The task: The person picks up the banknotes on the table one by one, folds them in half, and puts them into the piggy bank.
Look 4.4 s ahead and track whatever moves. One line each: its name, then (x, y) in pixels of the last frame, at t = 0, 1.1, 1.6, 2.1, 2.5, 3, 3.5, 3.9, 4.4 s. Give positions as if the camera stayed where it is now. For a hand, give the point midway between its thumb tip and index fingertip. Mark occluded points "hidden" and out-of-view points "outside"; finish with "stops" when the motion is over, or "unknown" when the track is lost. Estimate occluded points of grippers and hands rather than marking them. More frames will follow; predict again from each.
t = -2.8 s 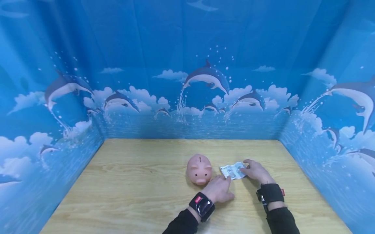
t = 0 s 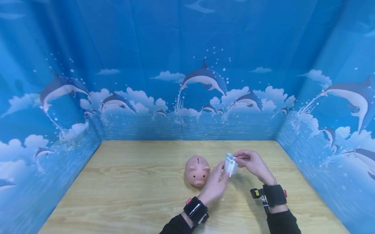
pale blue-white banknote: (231, 164) (230, 164) (229, 163) (228, 163) (228, 164) (227, 167) stops
right hand: (234, 158) (232, 154) (230, 156) (230, 158) (229, 160) (227, 161) stops

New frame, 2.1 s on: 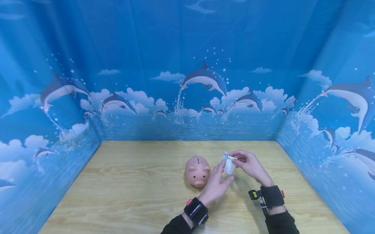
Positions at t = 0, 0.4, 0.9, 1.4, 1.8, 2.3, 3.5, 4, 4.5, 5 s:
left hand: (228, 168) (226, 167) (225, 166) (226, 168) (226, 169) (226, 170) (224, 165) stops

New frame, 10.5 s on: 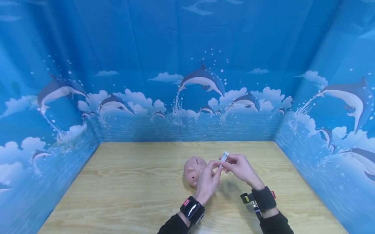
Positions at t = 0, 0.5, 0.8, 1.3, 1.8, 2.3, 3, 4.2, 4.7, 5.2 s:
pale blue-white banknote: (223, 159) (224, 158) (225, 158) (224, 159) (223, 159) (222, 160) (219, 161) (213, 160) (210, 158) (207, 157)
left hand: (221, 166) (220, 165) (220, 166) (218, 167) (211, 170) (205, 171) (191, 166) (196, 163) stops
right hand: (219, 162) (220, 160) (221, 159) (220, 160) (219, 161) (217, 162) (215, 163) (209, 162) (207, 161) (205, 159)

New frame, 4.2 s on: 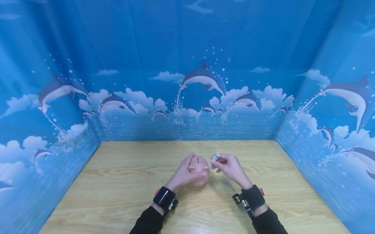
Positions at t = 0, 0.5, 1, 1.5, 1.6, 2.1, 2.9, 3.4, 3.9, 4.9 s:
pale blue-white banknote: (214, 159) (212, 158) (209, 156) (205, 155) (204, 155) (202, 155) (201, 154) (199, 156) (199, 155) hidden
right hand: (210, 162) (208, 160) (206, 158) (201, 157) (201, 157) (199, 157) (198, 157) (196, 161) (196, 157) (196, 157)

